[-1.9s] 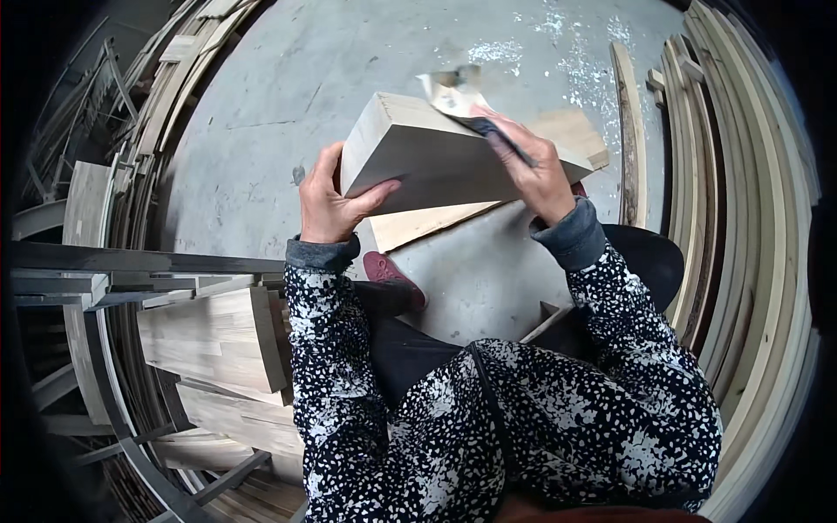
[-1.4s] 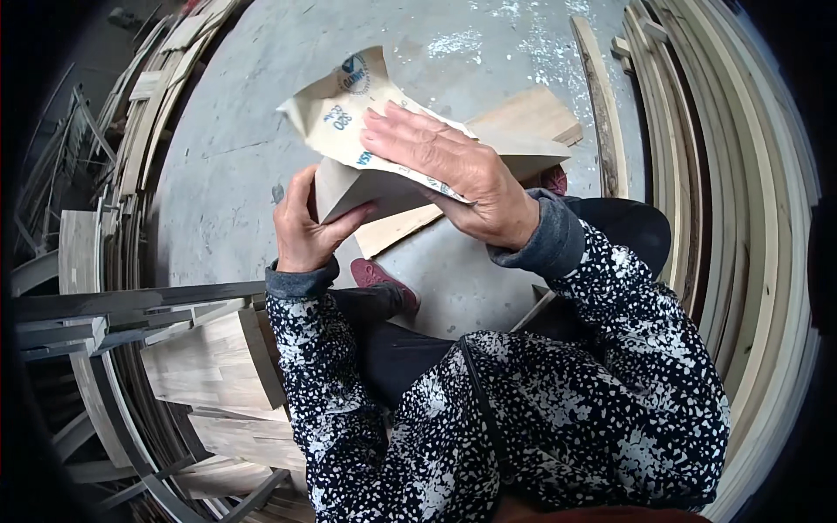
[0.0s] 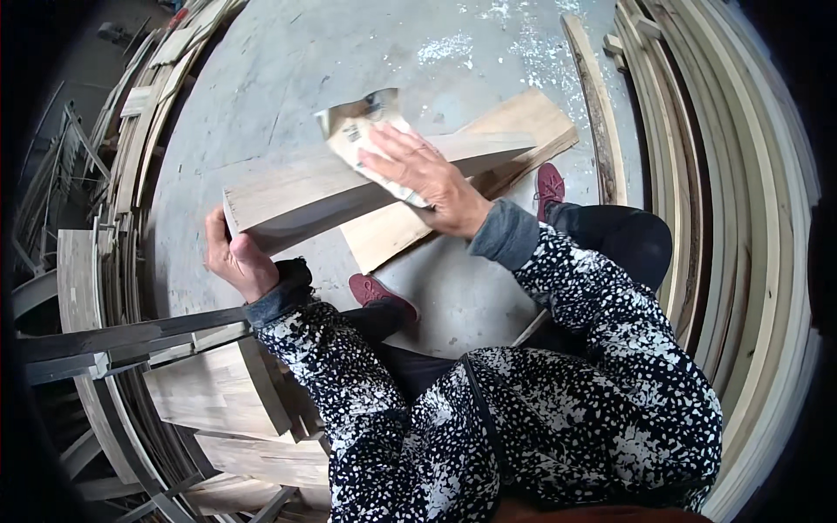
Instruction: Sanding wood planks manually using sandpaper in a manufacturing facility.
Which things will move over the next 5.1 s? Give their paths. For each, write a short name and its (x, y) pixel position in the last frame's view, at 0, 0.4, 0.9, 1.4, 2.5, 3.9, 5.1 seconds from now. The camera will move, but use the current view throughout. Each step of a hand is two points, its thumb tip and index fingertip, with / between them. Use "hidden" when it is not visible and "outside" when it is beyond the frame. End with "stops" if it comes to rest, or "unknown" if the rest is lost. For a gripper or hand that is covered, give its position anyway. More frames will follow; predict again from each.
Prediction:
thick light wooden plank: (373, 190) (368, 189) (365, 197) (361, 199) (362, 197) (377, 209) (364, 213)
sandpaper sheet with cream printed back: (370, 141) (490, 133) (442, 137) (402, 149) (455, 126) (443, 162) (332, 228)
left hand: (242, 232)/(234, 200) (192, 245)/(219, 217) (206, 256)/(201, 242) (195, 257)/(197, 242) (189, 260)/(194, 245) (263, 228)/(275, 197) (243, 240)/(263, 225)
right hand: (397, 181)/(372, 150) (476, 160)/(467, 135) (461, 158)/(452, 137) (426, 171)/(412, 149) (450, 150)/(444, 131) (421, 205)/(408, 172) (370, 252)/(331, 234)

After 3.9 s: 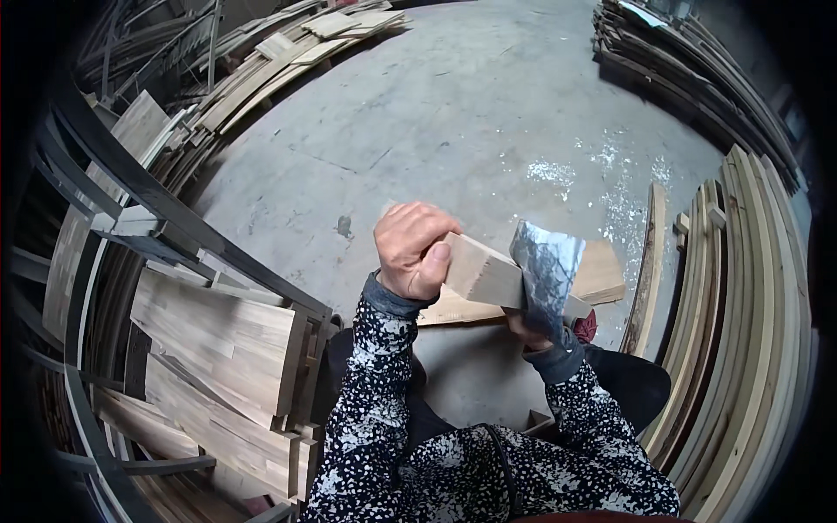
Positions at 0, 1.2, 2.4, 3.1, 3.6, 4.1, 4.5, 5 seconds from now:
thick light wooden plank: (500, 281) (455, 278) (444, 275) stops
sandpaper sheet with cream printed back: (545, 272) (428, 275) (507, 272) (522, 260) (477, 263) (385, 291) (419, 309) (440, 283)
left hand: (442, 244)/(449, 227) (345, 235)/(363, 236) (338, 234)/(355, 239) (343, 233)/(356, 241) (339, 236)/(351, 246) (343, 236)/(356, 246) (341, 242)/(348, 249) (348, 240)/(360, 250)
right hand: (509, 296)/(521, 266) (445, 311)/(426, 279) (487, 283)/(479, 264) (501, 260)/(495, 249) (470, 293)/(457, 275) (397, 330)/(372, 307) (452, 333)/(439, 298) (451, 320)/(439, 291)

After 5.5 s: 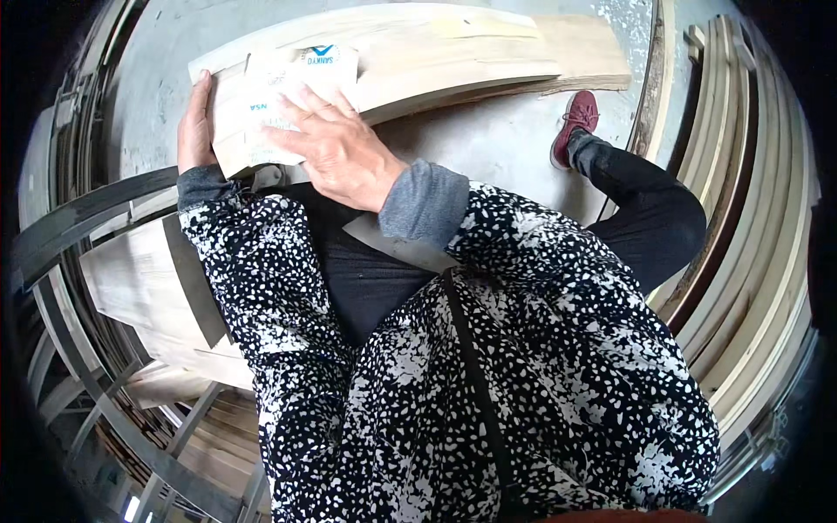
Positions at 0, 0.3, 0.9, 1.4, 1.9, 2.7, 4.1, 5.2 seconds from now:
thick light wooden plank: (386, 65) (366, 64) (358, 68) (367, 82) (365, 92) (392, 73) (380, 68) (437, 42)
sandpaper sheet with cream printed back: (298, 102) (506, 56) (520, 42) (399, 12) (418, 24) (372, 62) (390, 56) (546, 19)
left hand: (211, 70)/(243, 69) (205, 77)/(232, 82) (200, 82)/(223, 83) (191, 97)/(210, 98) (151, 146)/(180, 118) (185, 99)/(198, 102) (190, 95)/(204, 95) (293, 60)/outside
right hand: (332, 136)/(293, 109) (492, 77)/(474, 58) (509, 60)/(491, 42) (425, 45)/(389, 23) (456, 44)/(427, 27) (404, 88)/(367, 71) (414, 86)/(385, 61) (540, 53)/(550, 15)

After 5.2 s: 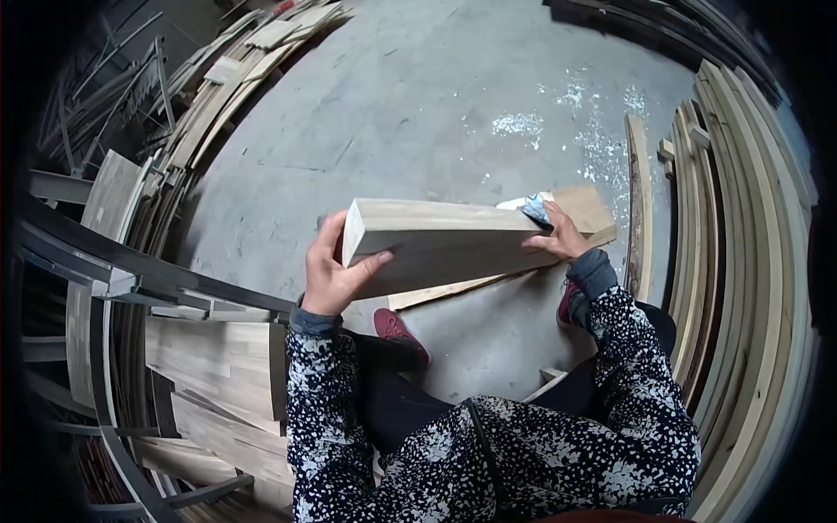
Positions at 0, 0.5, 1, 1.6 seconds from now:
thick light wooden plank: (458, 245) (459, 214) (439, 225) (441, 221)
sandpaper sheet with cream printed back: (530, 209) (531, 182) (365, 214) (422, 196)
left hand: (388, 256)/(363, 211) (407, 238)/(378, 200) (328, 245)/(341, 226) (310, 225)/(331, 215)
right hand: (528, 237)/(532, 205) (530, 218)/(533, 192) (356, 266)/(342, 238) (401, 241)/(393, 214)

